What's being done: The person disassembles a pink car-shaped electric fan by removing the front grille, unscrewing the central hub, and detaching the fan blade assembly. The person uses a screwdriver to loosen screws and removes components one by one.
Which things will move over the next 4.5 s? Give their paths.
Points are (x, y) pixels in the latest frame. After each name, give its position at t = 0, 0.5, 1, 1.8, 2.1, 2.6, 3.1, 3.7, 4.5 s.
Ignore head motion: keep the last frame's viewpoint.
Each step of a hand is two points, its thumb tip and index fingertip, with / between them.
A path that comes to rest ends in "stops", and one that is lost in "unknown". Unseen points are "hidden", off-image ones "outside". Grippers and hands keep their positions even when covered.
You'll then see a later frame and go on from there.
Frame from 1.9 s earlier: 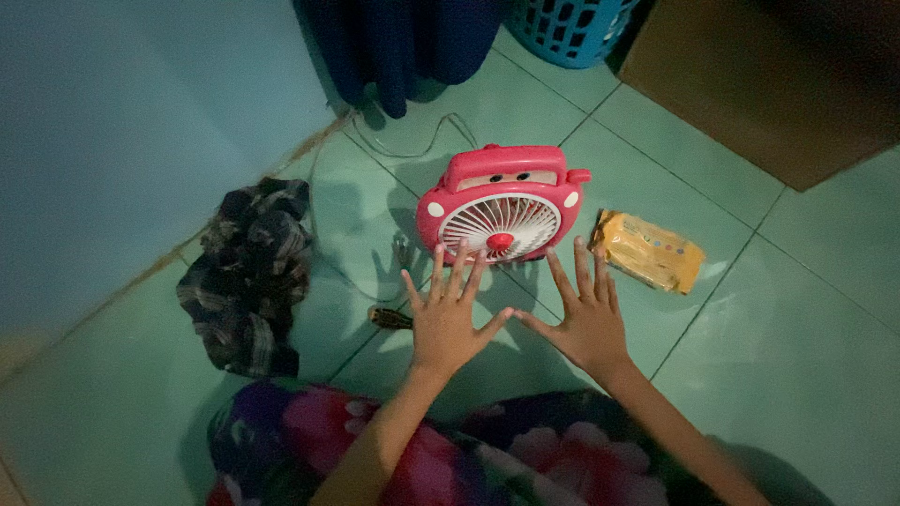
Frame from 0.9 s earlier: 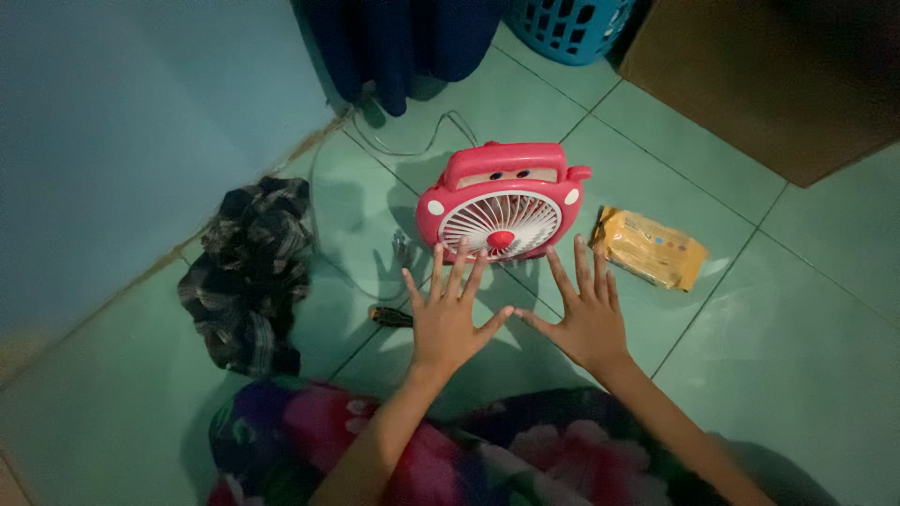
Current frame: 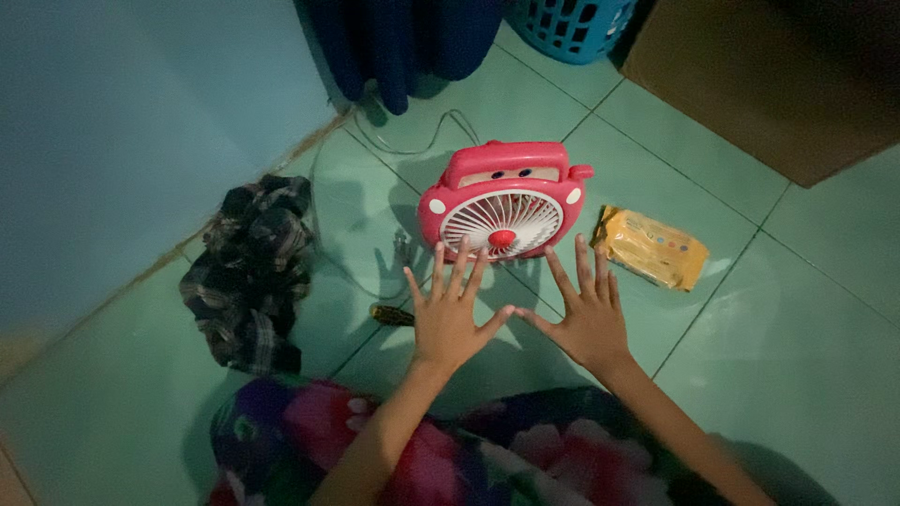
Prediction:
pink car-shaped electric fan: (502, 204) (502, 204) (503, 202) (513, 203) (519, 255) (516, 275) (514, 279) (509, 278) (508, 275)
small red round hub cap: (502, 239) (502, 239) (502, 239) (515, 232) (529, 256) (520, 262) (513, 271) (509, 272) (514, 267)
left hand: (512, 312)/(484, 251) (512, 307)/(484, 247) (480, 237)/(424, 188) (481, 213)/(445, 181) (475, 234)/(443, 228) (462, 251)/(432, 250) (458, 252)/(437, 249) (469, 239)/(446, 231) (491, 300)/(432, 289)
right hand: (518, 323)/(545, 251) (520, 316)/(549, 248) (520, 276)/(535, 258) (505, 248)/(526, 252) (513, 272)/(538, 266) (503, 274)/(526, 262) (499, 281)/(522, 268) (504, 295)/(505, 265) (509, 288)/(530, 259)

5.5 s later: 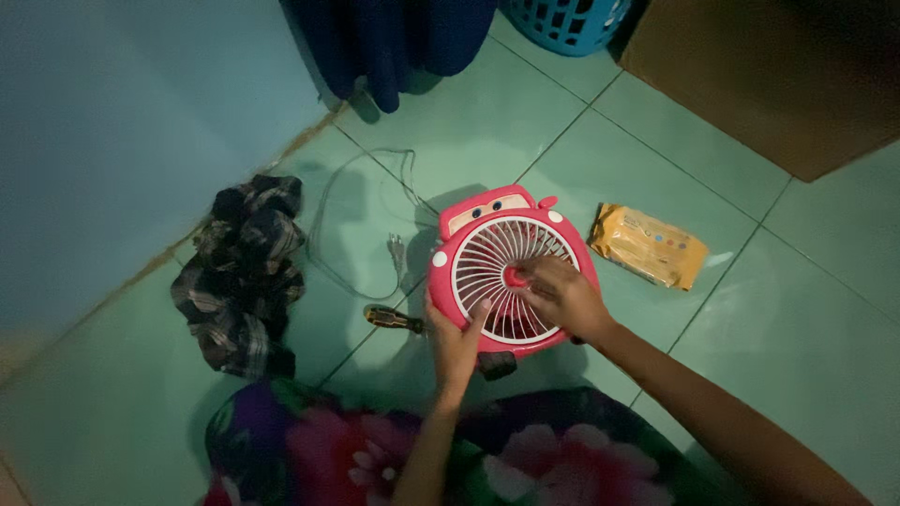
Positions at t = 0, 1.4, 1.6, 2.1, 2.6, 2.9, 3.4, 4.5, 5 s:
right hand: (518, 294)/(521, 273) (527, 289)/(520, 274) (525, 279)/(524, 263) (516, 296)/(510, 266) (518, 293)/(518, 281) (508, 288)/(530, 245) (508, 289)/(514, 256) (506, 312)/(498, 263) (511, 293)/(507, 260)

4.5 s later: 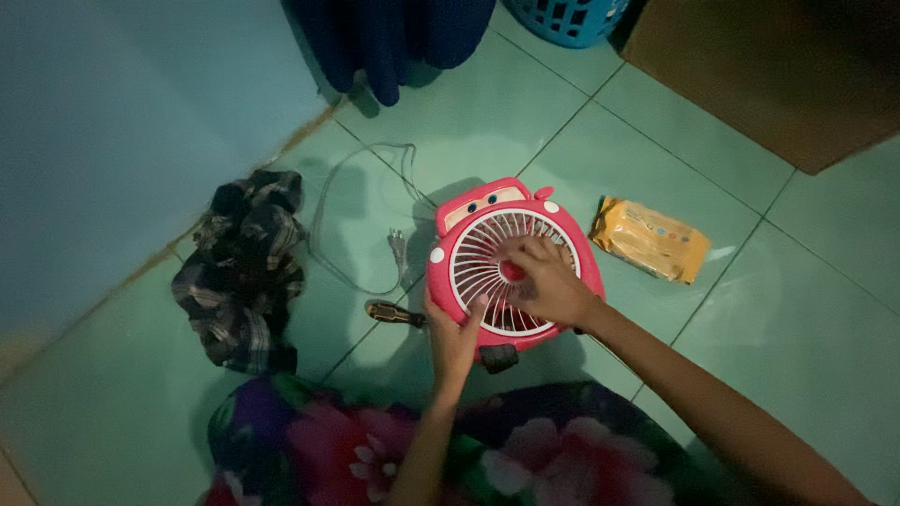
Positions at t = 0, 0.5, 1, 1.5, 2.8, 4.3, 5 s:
small red round hub cap: (512, 268) (514, 267) (513, 265) (524, 251) (599, 287) hidden hidden
black and yellow screwdriver: (395, 312) (395, 312) (395, 312) (395, 312) (395, 312) (379, 322) (463, 258)
left hand: (484, 298)/(426, 283) (482, 300)/(427, 284) (481, 299)/(429, 283) (482, 298)/(425, 285) (449, 271)/(434, 249) (341, 315)/(350, 351) (330, 308)/(351, 322)
right hand: (508, 306)/(500, 257) (513, 287)/(509, 254) (505, 287)/(505, 244) (522, 269)/(523, 239) (598, 292)/(594, 284) (396, 325)/(400, 315) (458, 280)/(460, 240)

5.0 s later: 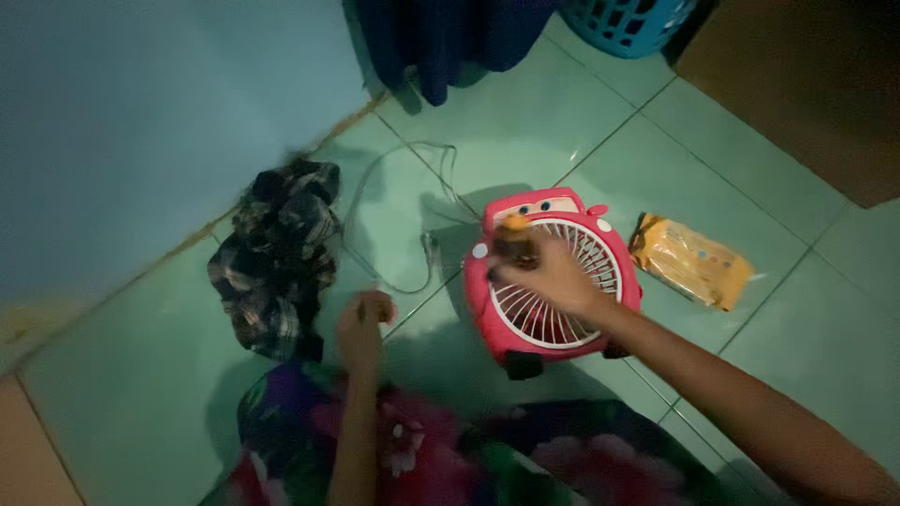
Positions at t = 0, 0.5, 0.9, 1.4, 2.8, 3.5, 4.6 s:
black and yellow screwdriver: (515, 246) (631, 232) (625, 234) (598, 253) (603, 250) (592, 237) (587, 244)
left hand: (368, 291)/(387, 307) (513, 273)/(498, 310) (499, 269)/(504, 308) (552, 293)/(527, 257) (557, 293)/(547, 265) stops
right hand: (501, 271)/(504, 233) (609, 245)/(622, 236) (598, 250)/(608, 236) (569, 282)/(577, 237) (579, 259)/(600, 237) (556, 243)/(600, 231) (557, 245)/(585, 212)

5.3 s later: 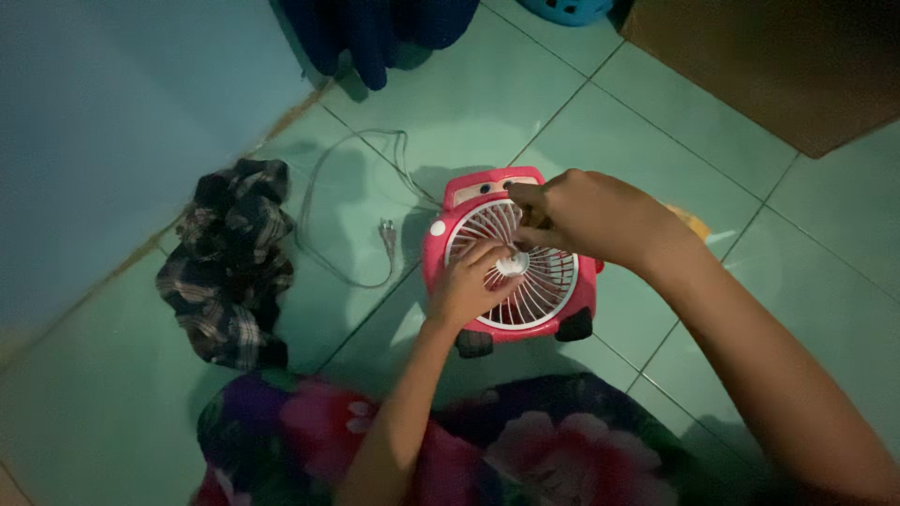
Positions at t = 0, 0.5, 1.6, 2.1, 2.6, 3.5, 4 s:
black and yellow screwdriver: (529, 222) (534, 236) (529, 220) (524, 208) (524, 223) (515, 204) (529, 218)
right hand: (518, 241)/(515, 201) (540, 255)/(525, 240) (520, 243)/(517, 215) (497, 227)/(512, 184) (498, 211)/(536, 181) (488, 220)/(527, 192) (531, 234)/(524, 219)

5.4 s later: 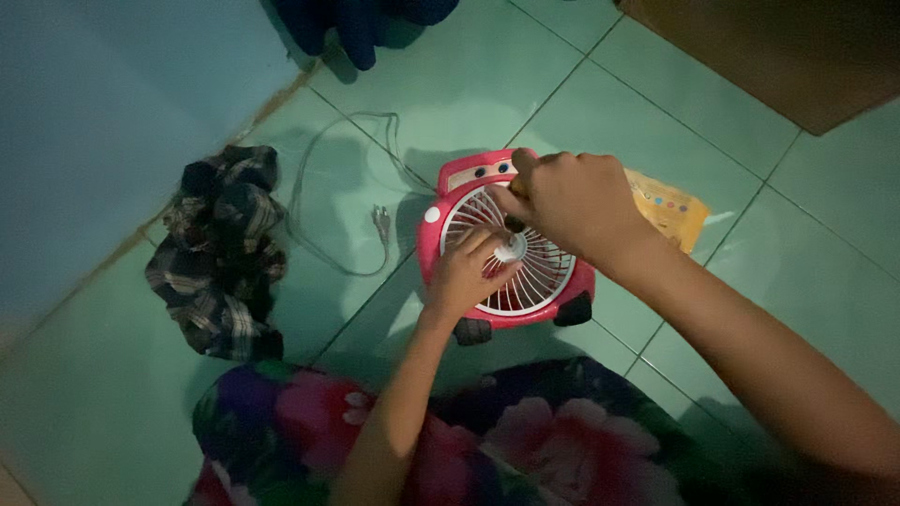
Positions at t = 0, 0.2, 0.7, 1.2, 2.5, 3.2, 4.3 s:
black and yellow screwdriver: (517, 205) (529, 208) (518, 214) (526, 217) (527, 210) (536, 216) (542, 208)
right hand: (495, 193)/(534, 180) (533, 225)/(540, 199) (507, 208)/(520, 169) (517, 203)/(552, 174) (510, 212)/(539, 175) (543, 242)/(530, 205) (543, 235)/(524, 220)

